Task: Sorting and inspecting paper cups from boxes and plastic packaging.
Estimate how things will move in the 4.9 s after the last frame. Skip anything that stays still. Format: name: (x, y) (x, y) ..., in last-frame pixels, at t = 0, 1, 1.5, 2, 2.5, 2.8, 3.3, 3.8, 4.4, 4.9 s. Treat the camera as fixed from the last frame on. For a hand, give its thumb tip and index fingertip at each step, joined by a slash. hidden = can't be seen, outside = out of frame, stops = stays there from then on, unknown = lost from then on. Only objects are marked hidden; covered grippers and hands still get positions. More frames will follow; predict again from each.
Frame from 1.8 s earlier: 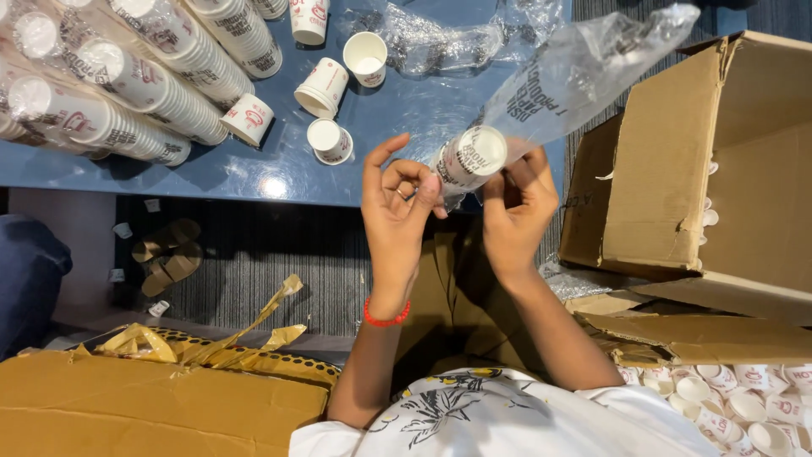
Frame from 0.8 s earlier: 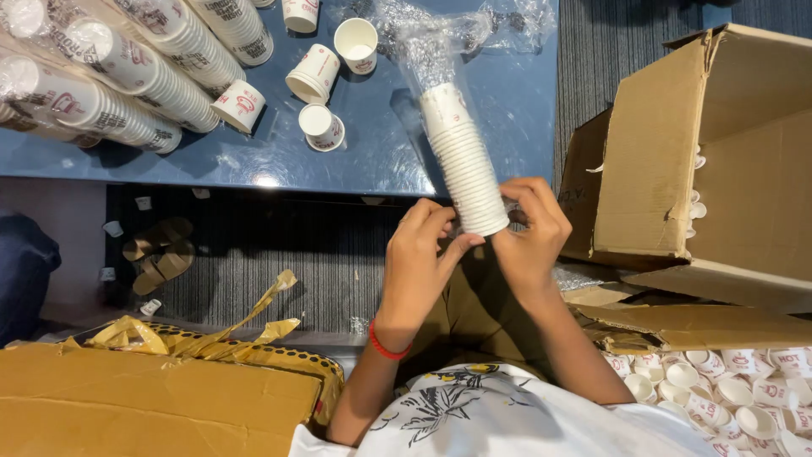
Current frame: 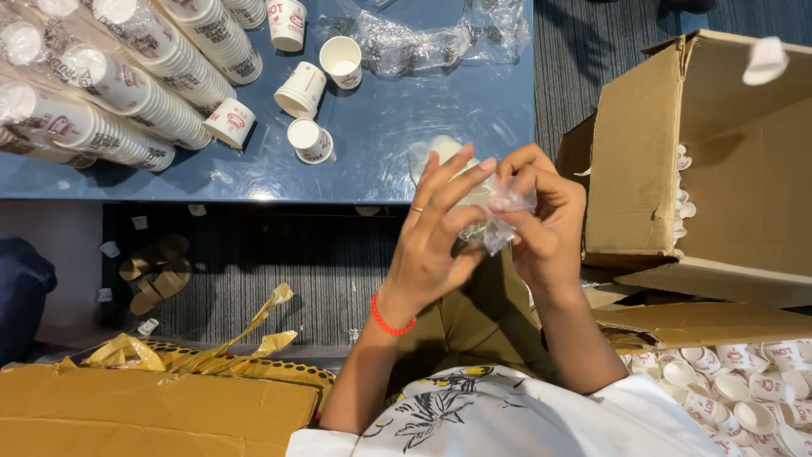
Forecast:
tall stack of paper cups: (459, 184) (418, 196) (424, 172) (238, 72) (190, 98) stops
clear printed plastic sleeve: (488, 209) (421, 198) (426, 173) (238, 72) (190, 98) stops
white paper cup with red print: (230, 123) (230, 123) (230, 123) (217, 151) (249, 185) (335, 154) (410, 160) (417, 161) (413, 163) hidden
white paper cup with red print: (310, 141) (310, 141) (310, 141) (310, 141) (310, 141) (377, 145) hidden hidden hidden hidden
white paper cup with red print: (341, 61) (341, 61) (341, 61) (341, 61) (341, 61) (341, 61) (341, 61) (347, 82) (424, 134) (407, 144)
left hand: (494, 240)/(479, 218) (432, 206)/(405, 203) (257, 182)/(232, 170) (252, 147)/(197, 124) (246, 175)/(204, 176) (342, 160)/(295, 142) (417, 167)/(387, 139) (429, 168)/(398, 134) (425, 176)/(373, 127) (339, 119)/(309, 60)
right hand: (504, 203)/(516, 211) (452, 235)/(486, 187) (434, 211)/(497, 181) (236, 86)/(233, 21) (240, 142)/(212, 90) (353, 168)/(344, 145) (426, 119)/(415, 100) (361, 102)/(352, 76) (419, 154)/(430, 129) (394, 166)/(409, 96)

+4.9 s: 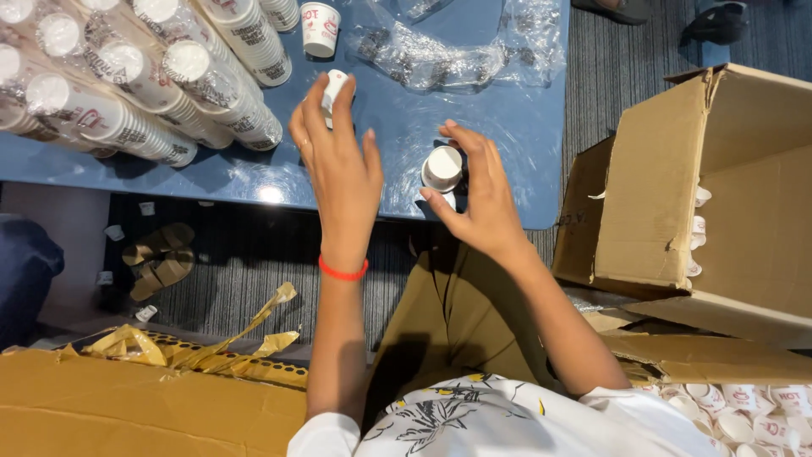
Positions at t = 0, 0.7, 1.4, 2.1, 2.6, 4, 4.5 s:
white paper cup with red print: (443, 169) (447, 168) (473, 158) hidden hidden hidden hidden
short stack of paper cups: (336, 96) (345, 122) (374, 213) (448, 160) (440, 176) stops
white paper cup with red print: (320, 29) (349, 105) (364, 205) (449, 156) (444, 171) stops
left hand: (373, 137)/(353, 79) (355, 117)/(335, 89) (307, 192)/(358, 156) (476, 173)/(437, 110) (412, 322)/(361, 279) outside outside
right hand: (426, 189)/(451, 123) (435, 184)/(457, 127) (459, 177)/(489, 126) (455, 177)/(495, 109) (423, 208)/(470, 153) outside outside

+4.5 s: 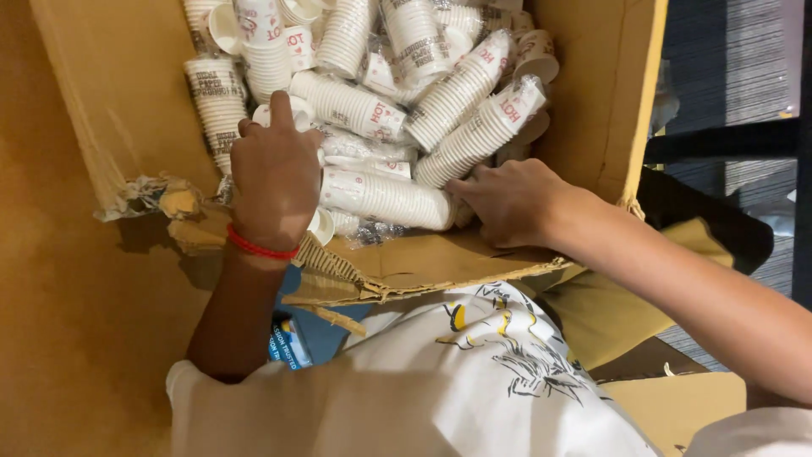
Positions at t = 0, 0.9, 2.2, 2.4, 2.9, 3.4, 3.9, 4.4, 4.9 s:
bunch of white paper cups: (285, 121) (422, 219) outside outside outside outside outside outside outside
left hand: (312, 145)/(299, 142) (482, 268)/(449, 204) outside outside outside outside outside outside outside
right hand: (488, 229)/(454, 186) (445, 238)/(441, 208) outside outside outside outside outside outside outside

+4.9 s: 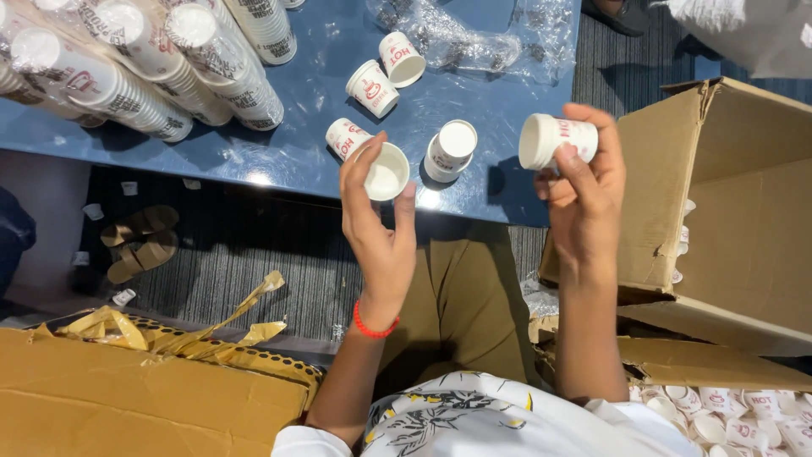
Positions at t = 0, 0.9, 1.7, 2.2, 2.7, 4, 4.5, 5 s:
bunch of white paper cups: (383, 170) (458, 142) (449, 151) stops
bunch of nested paper cups: (558, 142) (459, 138) (448, 134) hidden hidden hidden hidden hidden
white paper cup with red print: (401, 60) (401, 60) (407, 63) (502, 102) (484, 109) (493, 123) (509, 116) (525, 91)
white paper cup with red print: (372, 89) (372, 89) (361, 100) (444, 120) (452, 104) (448, 117) (441, 127) (451, 123)
white paper cup with red print: (346, 140) (346, 140) (353, 137) (399, 164) (429, 164) (425, 178) (417, 182) (380, 155)
left hand: (420, 183)/(382, 150) (479, 160)/(429, 86) (377, 119)/(363, 87) (440, 122)/(438, 82) (444, 107)/(446, 71) (433, 114)/(429, 94) (429, 121)/(419, 118) (359, 111)/(375, 107)
right hand: (560, 149)/(567, 125) (456, 169)/(499, 94) (411, 72)/(401, 59) (495, 118)/(517, 83) (486, 120)/(499, 94) (502, 135)/(513, 102) (513, 132)/(531, 101) (516, 115)/(574, 68)

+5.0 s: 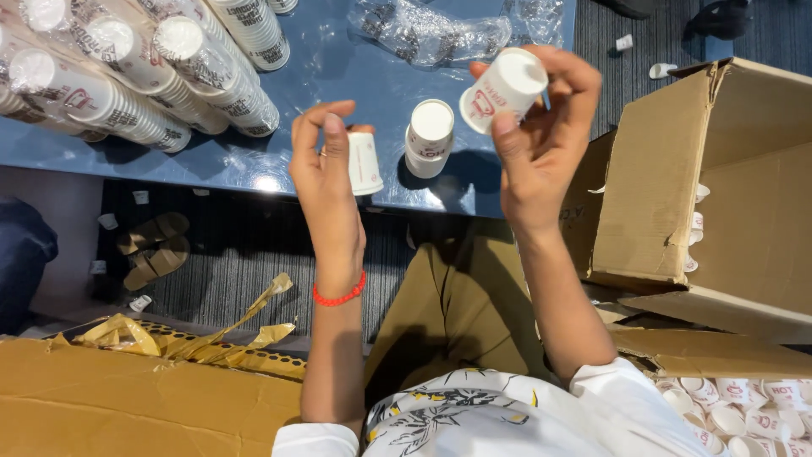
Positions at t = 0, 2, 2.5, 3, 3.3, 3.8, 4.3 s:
left hand: (340, 120)/(358, 115) outside outside outside outside outside/(269, 451) outside
right hand: (493, 115)/(548, 64) outside outside/(288, 442) (353, 449)/(342, 431) (343, 450)/(328, 434) outside/(311, 442) outside

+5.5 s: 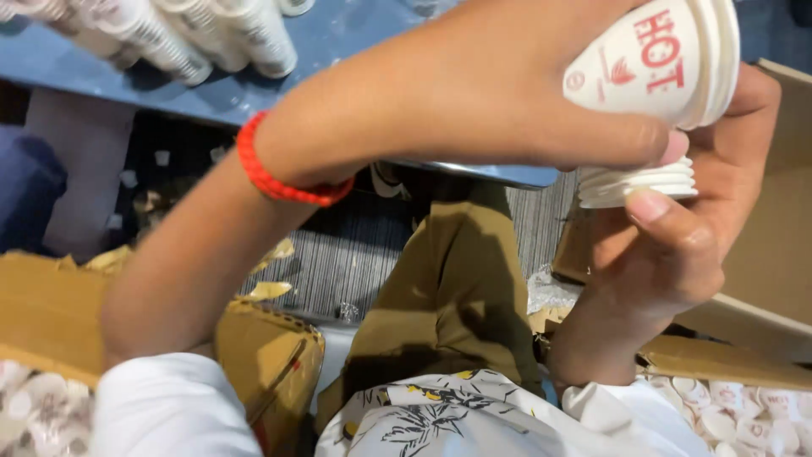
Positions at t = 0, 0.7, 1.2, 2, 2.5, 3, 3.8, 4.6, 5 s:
nested paper cups printed HOT: (653, 63) (398, 111) (371, 77) (323, 73) (311, 66) (317, 77) stops
short stack of paper cups: (637, 184) (546, 132) (549, 72) (460, 37) stops
white paper cup with red print: hidden (390, 115) (373, 101) (353, 82) stops
clear printed plastic sleeve: hidden outside outside outside outside (640, 11) (565, 246) (550, 185) (464, 88)
left hand: (629, 154)/(639, 81) (426, 130)/(418, 84) (396, 92)/(377, 45) (358, 82)/(301, 44) (329, 91)/(293, 42) (428, 130)/(422, 130) (511, 163)/(501, 144) (440, 97)/(454, 67) (426, 51)/(429, 15)
right hand: (644, 204)/(671, 92) (577, 130)/(556, 88) (514, 89)/(570, 49) (427, 87)/outside (553, 46)/(548, 26) (657, 48)/(670, 19) (564, 169)/(557, 172) (537, 102)/(541, 87) (486, 37)/(482, 12)

